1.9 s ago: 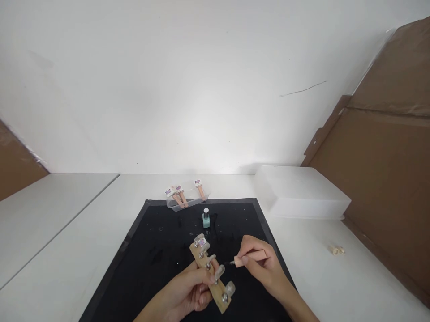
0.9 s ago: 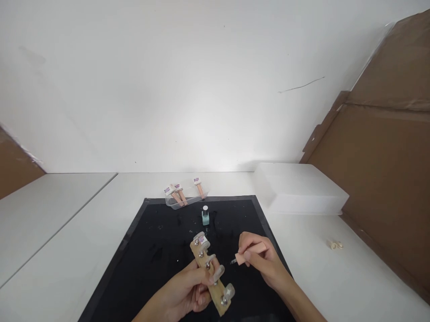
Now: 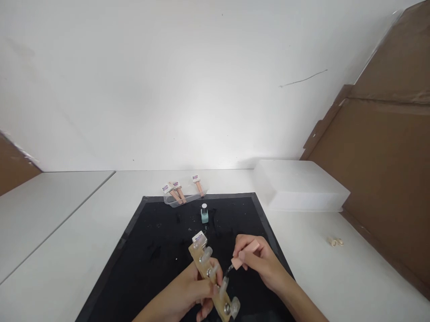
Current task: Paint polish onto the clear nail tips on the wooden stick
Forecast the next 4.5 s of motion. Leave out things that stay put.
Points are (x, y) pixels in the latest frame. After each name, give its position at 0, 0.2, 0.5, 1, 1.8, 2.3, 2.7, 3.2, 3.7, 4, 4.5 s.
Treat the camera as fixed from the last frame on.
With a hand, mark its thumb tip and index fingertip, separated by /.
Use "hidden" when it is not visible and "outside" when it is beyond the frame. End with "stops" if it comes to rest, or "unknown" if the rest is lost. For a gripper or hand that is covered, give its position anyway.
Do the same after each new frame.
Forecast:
wooden stick with clear nail tips: (211, 281) (211, 280) (212, 278) (212, 279) (203, 266) (190, 271) (187, 272) (181, 257) (185, 252) stops
pink-handled polish brush: (245, 254) (250, 252) (248, 251) (244, 261) (243, 242) (230, 251) (223, 258) stops
left hand: (220, 293)/(218, 283) (222, 295)/(221, 285) (220, 295)/(222, 284) (222, 295)/(223, 284) (207, 268)/(205, 264) (188, 275)/(191, 272) (185, 276)/(187, 272) (183, 255)/(181, 255) (188, 251)/(185, 252) stops
right hand: (237, 251)/(236, 262) (241, 249)/(241, 263) (237, 249)/(240, 265) (234, 257)/(237, 271) (236, 236)/(232, 246) (224, 248)/(223, 251) (225, 261)/(221, 262) stops

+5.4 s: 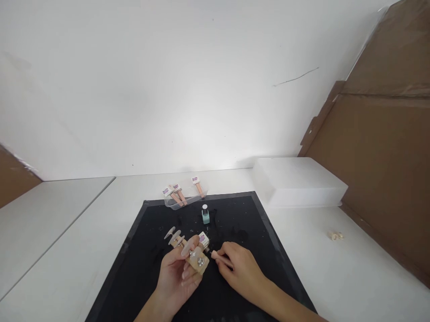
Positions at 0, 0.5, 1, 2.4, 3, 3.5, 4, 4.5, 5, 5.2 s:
wooden stick with clear nail tips: (188, 253) (188, 254) (188, 255) (208, 268) (208, 269) (210, 271) (211, 272) stops
pink-handled polish brush: (222, 259) (223, 259) (224, 259) (241, 258) (243, 258) (244, 259) (245, 258) (246, 251) (246, 251) (242, 261)
left hand: (190, 252)/(188, 252) (190, 252)/(188, 252) (190, 253)/(189, 251) (218, 276)/(215, 271) (219, 277)/(216, 272) (222, 282)/(220, 274) (221, 287)/(222, 277) (222, 290)/(223, 280) (222, 290)/(222, 281) (221, 286)/(221, 278)
right hand: (222, 259)/(221, 263) (220, 255)/(221, 262) (220, 256)/(223, 264) (236, 259)/(231, 270) (237, 256)/(233, 265) (235, 257)/(235, 274) (235, 252)/(237, 270) (236, 248)/(239, 264) (237, 245)/(239, 261) (234, 256)/(235, 269)

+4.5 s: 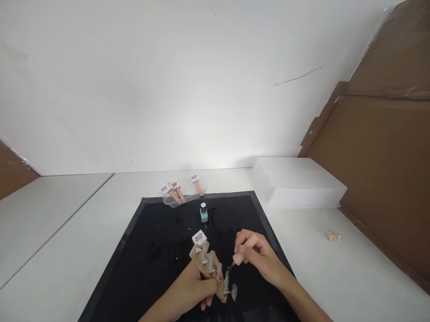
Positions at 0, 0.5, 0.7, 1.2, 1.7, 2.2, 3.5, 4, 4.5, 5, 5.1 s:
wooden stick with clear nail tips: (210, 273) (209, 274) (209, 272) (207, 269) (207, 270) (207, 265) (206, 262) (204, 262) (206, 263) (206, 266) (207, 268)
pink-handled polish brush: (245, 250) (244, 249) (241, 260) (238, 256) (237, 257) (236, 254) (237, 254) (242, 247) (238, 252) (239, 255) (241, 249)
left hand: (220, 288)/(221, 278) (220, 289)/(219, 279) (218, 284)/(219, 276) (216, 277)/(214, 272) (211, 278)/(211, 270) (211, 269)/(210, 267) (211, 265)/(211, 261) (209, 264)/(208, 260) (211, 267)/(210, 259) (213, 273)/(211, 268) (214, 275)/(212, 270)
right hand: (235, 246)/(237, 262) (235, 243)/(238, 259) (232, 254)/(233, 267) (232, 253)/(229, 261) (234, 255)/(228, 260) (233, 257)/(226, 255) (231, 256)/(226, 256) (235, 250)/(234, 253) (232, 256)/(228, 258) (233, 259)/(230, 260) (235, 253)/(232, 256)

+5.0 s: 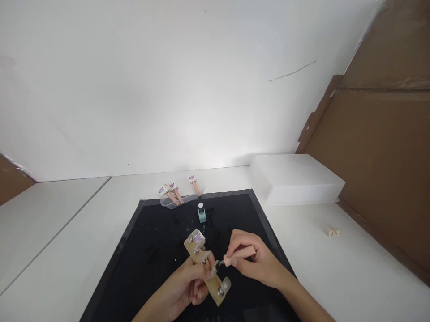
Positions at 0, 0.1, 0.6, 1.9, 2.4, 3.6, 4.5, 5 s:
wooden stick with clear nail tips: (204, 269) (205, 271) (205, 273) (209, 277) (208, 276) (203, 273) stops
pink-handled polish brush: (239, 256) (240, 250) (239, 254) (241, 266) (242, 255) (244, 254) (239, 248) (240, 244)
left hand: (211, 276)/(209, 271) (212, 279)/(210, 274) (218, 283)/(216, 276) (223, 290)/(220, 280) (223, 289)/(218, 281) (209, 275)/(207, 271) (211, 278)/(207, 275) (213, 282)/(210, 278)
right hand: (232, 261)/(229, 262) (234, 255)/(231, 258) (230, 257)/(231, 268) (231, 268)/(232, 278) (232, 256)/(234, 269) (233, 257)/(233, 263) (230, 248)/(229, 254) (232, 241)/(232, 247)

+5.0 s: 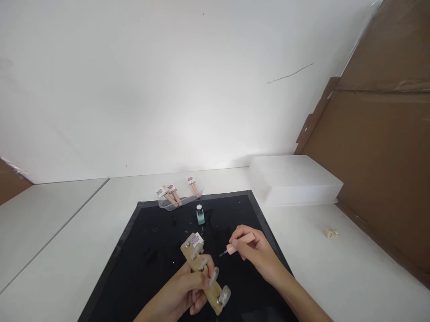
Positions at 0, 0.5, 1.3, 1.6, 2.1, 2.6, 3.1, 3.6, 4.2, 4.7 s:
wooden stick with clear nail tips: (202, 275) (195, 264) (191, 268) (194, 267) (166, 243) (165, 246) (166, 245) (167, 245) (168, 247) (174, 258)
pink-handled polish brush: (240, 243) (239, 232) (233, 242) (236, 236) (230, 245) (221, 255) (218, 256) (217, 253) (221, 252) (236, 240)
left hand: (212, 283)/(209, 279) (212, 262)/(213, 254) (218, 272)/(216, 258) (220, 270)/(219, 262) (184, 238)/(188, 239) (181, 239)/(187, 239) (181, 238)/(188, 239) (182, 239)/(189, 241) (183, 240)/(190, 242) (195, 257)/(197, 253)
right hand: (231, 241)/(231, 247) (233, 228)/(226, 230) (222, 254)/(219, 241) (229, 230)/(221, 235) (221, 241)/(215, 243) (214, 254)/(207, 256) (213, 254)/(207, 255) (214, 255)/(207, 255) (216, 252)/(212, 256) (230, 241)/(229, 236)

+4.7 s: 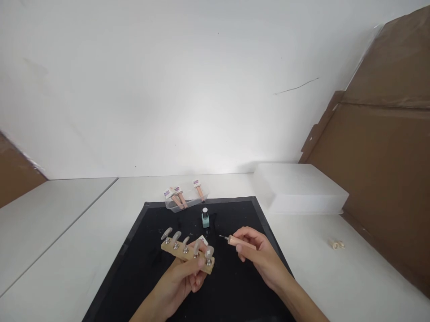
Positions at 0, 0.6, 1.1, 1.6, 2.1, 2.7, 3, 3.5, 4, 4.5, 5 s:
wooden stick with clear nail tips: (187, 256) (194, 263) (198, 263) (197, 266) (197, 264) (199, 265) (200, 266) (204, 272) (205, 272) (203, 269) (196, 258)
pink-handled polish brush: (241, 244) (246, 247) (245, 257) (247, 254) (245, 259) (246, 253) (245, 252) (242, 258) (244, 256) (242, 261) (241, 252)
left hand: (205, 256)/(205, 253) (224, 275)/(215, 267) (227, 273)/(218, 268) (228, 278)/(222, 275) (228, 279)/(221, 275) (227, 281)/(221, 276) (225, 284)/(222, 278) (222, 290)/(224, 283) (223, 290)/(226, 283) (223, 288)/(224, 281) (221, 274)/(216, 270)
right hand: (235, 244)/(234, 240) (248, 248)/(248, 249) (241, 255)/(241, 260) (243, 253)/(240, 255) (239, 254)/(239, 260) (239, 250)/(240, 259) (238, 250)/(242, 261) (235, 254)/(241, 268) (236, 253)/(242, 268) (235, 256)/(243, 269) (237, 248)/(235, 251)

